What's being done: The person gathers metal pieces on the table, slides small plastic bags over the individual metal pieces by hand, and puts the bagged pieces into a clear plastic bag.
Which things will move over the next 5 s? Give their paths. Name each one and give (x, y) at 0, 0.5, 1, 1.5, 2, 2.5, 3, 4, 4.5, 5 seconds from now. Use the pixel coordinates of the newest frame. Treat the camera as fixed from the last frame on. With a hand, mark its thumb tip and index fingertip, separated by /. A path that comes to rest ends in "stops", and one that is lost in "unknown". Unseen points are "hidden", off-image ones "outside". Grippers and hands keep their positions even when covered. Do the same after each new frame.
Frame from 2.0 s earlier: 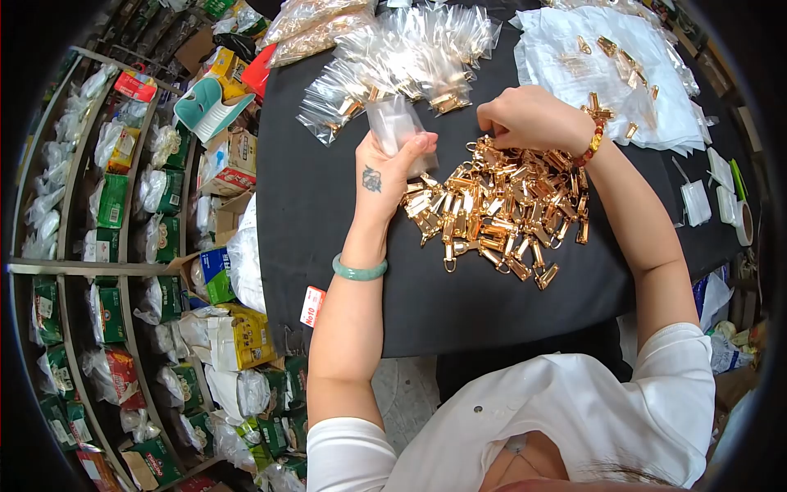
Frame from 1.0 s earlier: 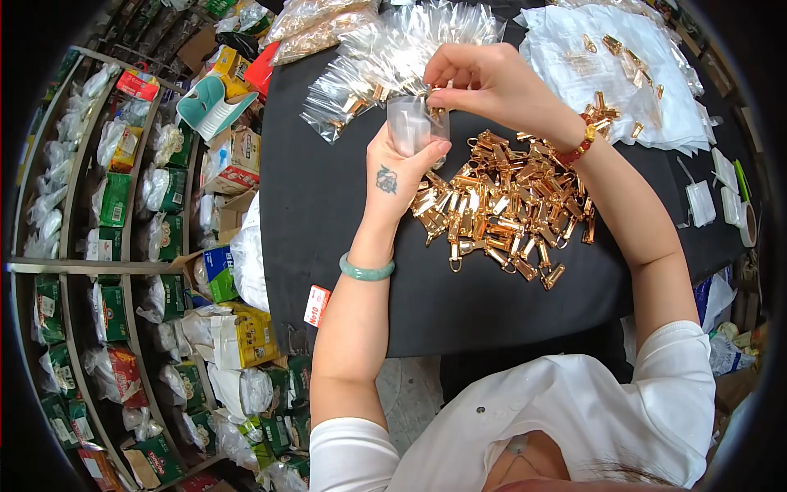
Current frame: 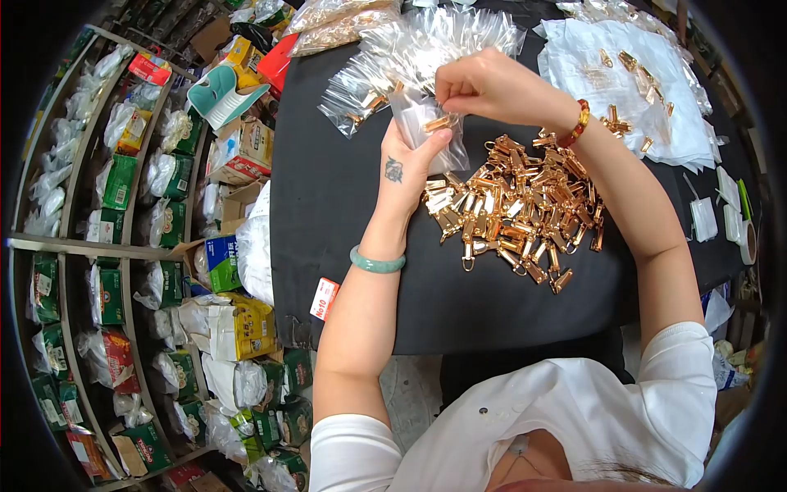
stack of small clear plastic bags: (418, 125) (390, 126) (397, 125) (397, 128) (404, 129) (408, 127) (413, 123) stops
gold metal clasp: hidden hidden hidden hidden hidden hidden (456, 108) (436, 102) (435, 115) (458, 124)
small clear plastic bag: hidden hidden hidden hidden hidden hidden hidden hidden (431, 114) (452, 120)
left hand: (449, 132)/(433, 115) (405, 132)/(392, 108) (414, 133)/(407, 111) (414, 135)/(407, 114) (417, 144)/(419, 122) (424, 129)/(423, 116) (441, 132)/(431, 120) (445, 134)/(432, 117) stops
right hand: (450, 106)/(453, 99) (426, 69)/(410, 43) unknown

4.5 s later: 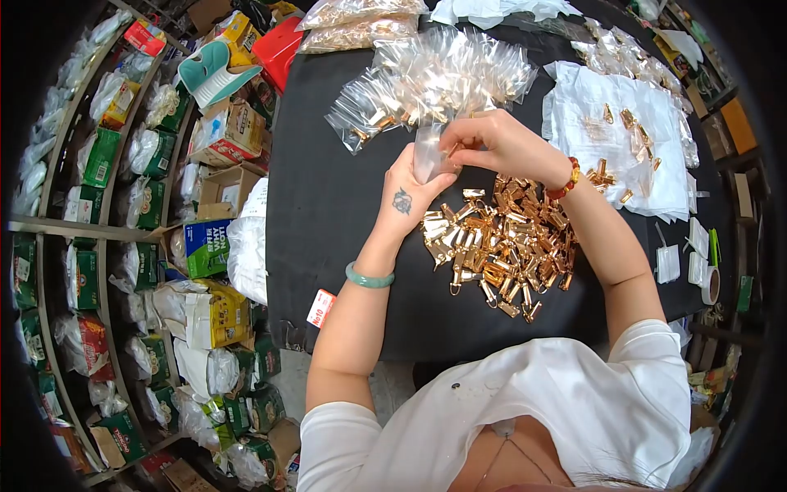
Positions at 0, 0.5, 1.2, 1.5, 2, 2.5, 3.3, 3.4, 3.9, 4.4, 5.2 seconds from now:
stack of small clear plastic bags: (428, 154) (425, 156) (405, 149) (417, 152) (408, 152) (412, 152) (422, 153) stops
gold metal clasp: (448, 161) (466, 170) hidden hidden hidden hidden hidden hidden hidden hidden hidden
small clear plastic bag: (443, 156) (461, 165) hidden hidden hidden hidden hidden hidden hidden hidden hidden
gold metal clasp: (473, 193) (473, 193) (473, 193) (473, 193) (473, 193) (463, 184) (441, 162) (452, 148) hidden hidden hidden
small clear plastic bag: hidden hidden hidden hidden hidden hidden (436, 153) (445, 142) (447, 84) hidden hidden
gold metal clasp: hidden hidden hidden hidden hidden hidden hidden hidden hidden (499, 170) (468, 138)
left hand: (454, 175)/(441, 154) (452, 177)/(436, 155) (417, 164)/(419, 144) (432, 160)/(428, 147) (438, 162)/(426, 153) (440, 160)/(426, 151) (449, 172)/(437, 153) (442, 167)/(432, 149) (441, 166)/(434, 155) (443, 169)/(431, 159) (452, 175)/(438, 159)
right hand: (455, 163)/(451, 150) (467, 151)/(465, 141) (446, 150)/(427, 134) (445, 123)/(426, 108) (455, 155)/(459, 146) (474, 186)/(477, 178) (444, 158)/(445, 150) (454, 140)/(458, 134) (451, 90)/(461, 83) (499, 172)/(498, 163) (481, 126)/(475, 122)

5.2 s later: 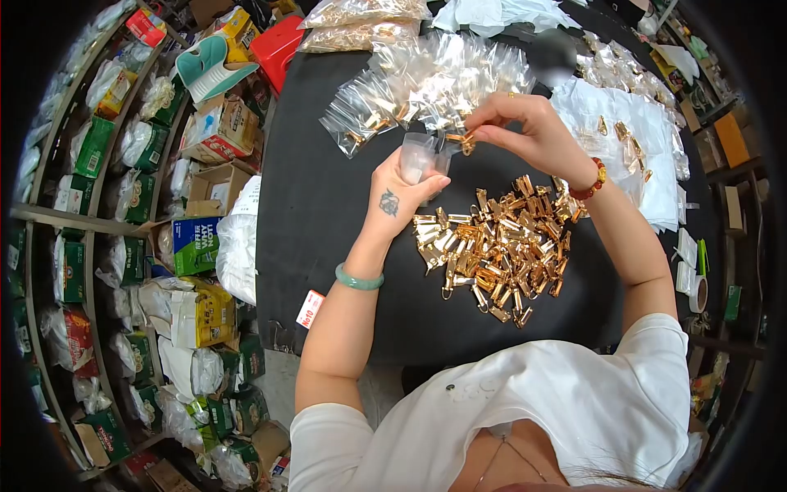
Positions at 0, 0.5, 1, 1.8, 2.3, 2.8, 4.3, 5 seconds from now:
gold metal clasp: (467, 144) (436, 167) (451, 154) hidden hidden hidden hidden hidden
small clear plastic bag: (441, 155) (434, 162) (454, 140) hidden hidden hidden hidden hidden
gold metal clasp: (482, 198) (482, 198) (482, 198) (480, 203) (474, 152) (438, 167) hidden hidden
gold metal clasp: hidden hidden hidden hidden hidden hidden (483, 179) (455, 145)
right hand: (480, 132)/(475, 128) (444, 169)/(439, 156) (455, 115)/(455, 110) (486, 204)/(483, 198) (481, 161)/(478, 151) (447, 166)/(440, 154) (494, 193)/(491, 184) (471, 140)/(466, 134)

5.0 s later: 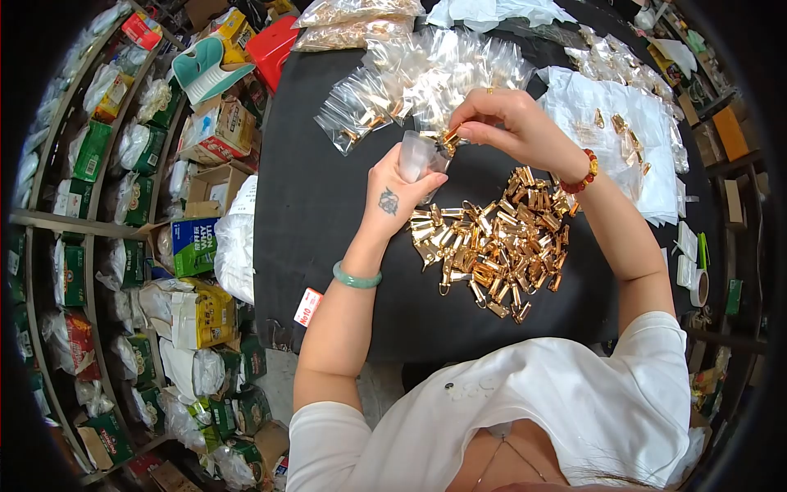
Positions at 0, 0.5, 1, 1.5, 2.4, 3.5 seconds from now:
stack of small clear plastic bags: (418, 159) (420, 159) (406, 156) (407, 156) (416, 158) (394, 149)
gold metal clasp: (449, 139) (440, 168) (447, 158) hidden hidden hidden
small clear plastic bag: (439, 157) (435, 161) (453, 142) hidden hidden hidden
gold metal clasp: hidden hidden hidden hidden (452, 137) (448, 170)
small clear plastic bag: hidden hidden hidden hidden (432, 154) (450, 158)
left hand: (443, 178)/(432, 156) (448, 181)/(436, 158) (427, 169)/(420, 157) (435, 170)/(428, 156) (441, 172)/(432, 156) (402, 164)/(401, 144)
right hand: (464, 134)/(459, 128) (451, 162)/(450, 148) (458, 122)/(462, 115) (433, 154)/(435, 142) (464, 134)/(461, 125) (473, 136)/(480, 123)

